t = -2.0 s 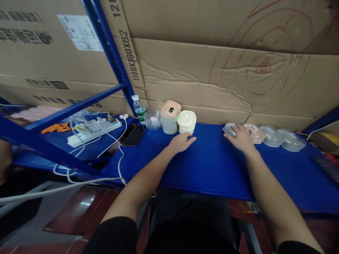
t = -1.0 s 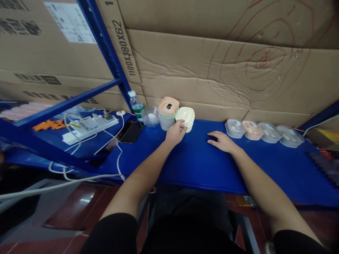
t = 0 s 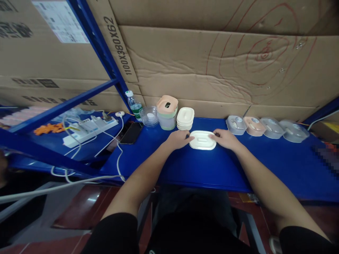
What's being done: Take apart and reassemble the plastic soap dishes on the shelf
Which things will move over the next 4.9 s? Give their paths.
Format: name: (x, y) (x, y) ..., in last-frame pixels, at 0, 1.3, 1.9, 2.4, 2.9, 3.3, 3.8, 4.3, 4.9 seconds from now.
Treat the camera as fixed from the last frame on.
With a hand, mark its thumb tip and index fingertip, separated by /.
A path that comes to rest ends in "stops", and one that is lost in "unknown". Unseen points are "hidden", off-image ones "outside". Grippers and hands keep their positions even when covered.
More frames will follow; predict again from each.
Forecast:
cream soap dish base: (202, 140) (195, 145) (196, 145) (194, 146) (194, 146) (194, 146) (196, 149) hidden hidden
pink slotted soap tray: (167, 105) (167, 102) (163, 98) (203, 117) (199, 133) (200, 134) (196, 143) stops
left hand: (193, 137)/(189, 139) (169, 117)/(165, 114) (167, 111)/(161, 111) (189, 129)/(184, 126) (192, 131)/(185, 136) (187, 123)/(191, 134) (189, 143)/(189, 142) (146, 111)/(145, 108) (154, 116)/(151, 115)
right hand: (209, 134)/(212, 137) (204, 144)/(203, 136) (204, 145)/(203, 137) (211, 132)/(216, 115) (209, 133)/(213, 131) (208, 131)/(210, 126) (203, 139)/(205, 139) stops

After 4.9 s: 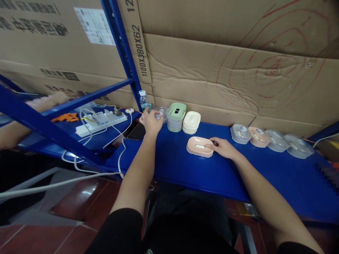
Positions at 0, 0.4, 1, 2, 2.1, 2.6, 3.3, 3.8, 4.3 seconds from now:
pink slotted soap tray: (200, 146) (200, 146) (201, 147) (201, 147) (201, 147) (203, 146) (211, 140) (223, 130) (224, 130)
clear soap dish lid: (160, 114) (154, 94) (204, 132) (202, 142) (201, 143) (203, 141) (211, 137) (224, 128) (224, 128)
left hand: (162, 116)/(159, 115) (152, 105)/(156, 105) (193, 120)/(195, 125) (197, 135)/(194, 141) (197, 135)/(192, 142) (196, 136)/(190, 142) (200, 138)/(194, 147) (195, 135)/(191, 122) (192, 131)/(192, 126)
right hand: (207, 145)/(207, 143) (208, 143)/(208, 141) (216, 134)/(218, 138) (210, 145)/(217, 152) (210, 145)/(217, 152) (211, 142)/(217, 150) (211, 144)/(207, 136) (218, 139)/(218, 133) (215, 139)/(219, 132)

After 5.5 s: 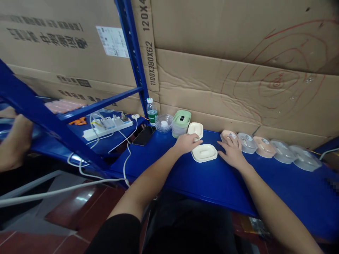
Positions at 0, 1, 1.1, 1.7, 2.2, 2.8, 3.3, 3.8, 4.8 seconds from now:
cream soap dish base: (204, 152) (205, 156) (205, 156) (205, 156) (209, 160) hidden hidden hidden hidden
green slotted soap tray: (182, 118) (208, 126) (214, 142) (204, 155) (206, 154) (206, 155) stops
left hand: (201, 141)/(198, 140) (199, 135)/(196, 135) (203, 139)/(199, 139) (197, 149)/(189, 154) (198, 149)/(194, 153) (170, 120)/(171, 117) (167, 127)/(163, 125) unknown
right hand: (219, 150)/(218, 142) (219, 147)/(221, 132) (220, 147)/(227, 130) (212, 148)/(211, 148) (213, 149)/(212, 152) (211, 152)/(212, 153) (211, 154)/(210, 153) stops

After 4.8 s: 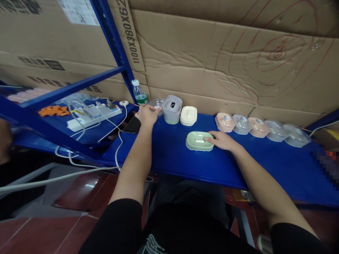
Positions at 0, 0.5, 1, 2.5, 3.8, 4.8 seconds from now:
green slotted soap tray: (200, 141) (200, 141) (200, 141) (200, 141) (213, 123) (211, 117)
clear soap dish lid: (156, 106) (156, 106) (151, 89) (201, 136) (213, 121) (211, 115)
cream soap dish base: (189, 114) (189, 114) (189, 114) (189, 114) (189, 114) (203, 125)
left hand: (161, 109)/(156, 112) (161, 109)/(155, 112) (150, 96)/(150, 100) (197, 131)/(193, 137) (197, 130)/(195, 127) (194, 133)/(191, 128)
right hand: (205, 139)/(205, 136) (204, 139)/(204, 136) (206, 135)/(206, 131) (207, 134)/(216, 145) (205, 139)/(205, 132) (213, 132)/(211, 132)

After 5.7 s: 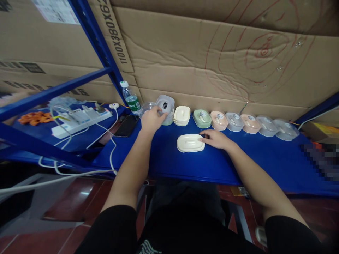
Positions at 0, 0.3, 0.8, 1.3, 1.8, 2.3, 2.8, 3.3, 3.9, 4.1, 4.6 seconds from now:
grey slotted soap tray: (165, 105) (164, 101) (202, 123) (198, 128) (192, 140) stops
left hand: (167, 113)/(161, 112) (166, 113)/(159, 109) (191, 133)/(183, 126) (187, 124)/(188, 117) (182, 136)/(182, 139) (185, 131)/(182, 137) (186, 129)/(184, 134) stops
right hand: (200, 139)/(199, 135) (200, 139)/(199, 135) (207, 126)/(210, 113) (206, 125)/(208, 134) (198, 135)/(208, 144) (198, 134)/(208, 144) (200, 131)/(208, 143) (201, 129)/(209, 139) (201, 132)/(210, 140) stops

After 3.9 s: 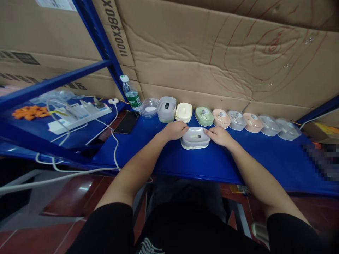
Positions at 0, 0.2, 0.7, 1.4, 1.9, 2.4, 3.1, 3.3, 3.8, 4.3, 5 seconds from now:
clear soap dish lid: (149, 107) (149, 107) (149, 107) (149, 107) (149, 107) (149, 107) (149, 107) (149, 106) (149, 105) (167, 112) (197, 122)
left hand: (188, 127)/(185, 132) (189, 128)/(186, 132) (189, 128)/(185, 132) (188, 127)/(187, 130) (189, 126)/(188, 130) (190, 128)/(190, 131) (187, 120)/(187, 120) (156, 101)/(155, 100) (154, 110)/(151, 111) unknown
right hand: (204, 130)/(212, 139) (204, 131)/(211, 139) (205, 129)/(212, 137) (205, 129)/(212, 137) (203, 129)/(205, 133) (203, 130)/(206, 135) (203, 131)/(203, 133) (202, 132)/(202, 134) (202, 133)/(203, 135) (202, 133)/(202, 134) (202, 135)/(207, 112)

